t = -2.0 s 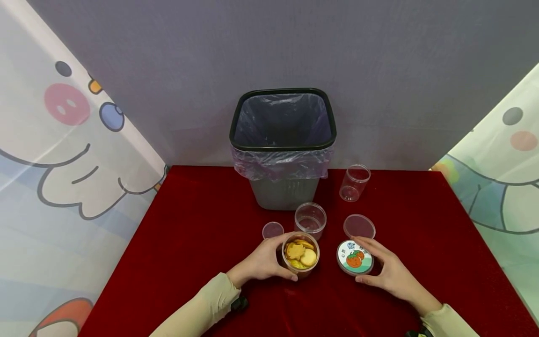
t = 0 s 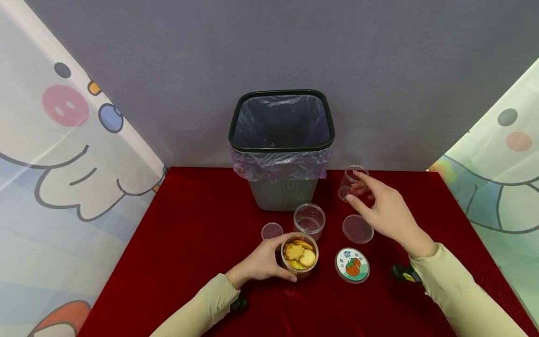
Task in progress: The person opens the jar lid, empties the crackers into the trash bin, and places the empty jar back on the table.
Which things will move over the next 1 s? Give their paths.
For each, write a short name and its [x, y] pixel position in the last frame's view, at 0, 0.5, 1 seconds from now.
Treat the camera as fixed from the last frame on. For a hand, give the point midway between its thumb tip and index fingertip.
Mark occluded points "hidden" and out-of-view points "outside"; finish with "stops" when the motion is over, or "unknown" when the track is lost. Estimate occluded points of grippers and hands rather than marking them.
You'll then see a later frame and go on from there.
right hand: [355, 187] [339, 150] unknown

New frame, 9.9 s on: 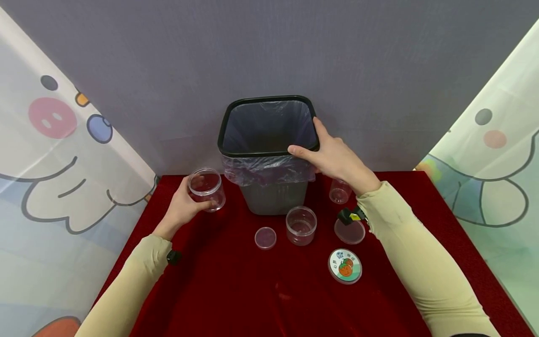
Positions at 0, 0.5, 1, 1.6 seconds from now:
clear plastic cracker jar: [207, 190] [219, 201] stops
left hand: [202, 190] [213, 201] [214, 202] unknown

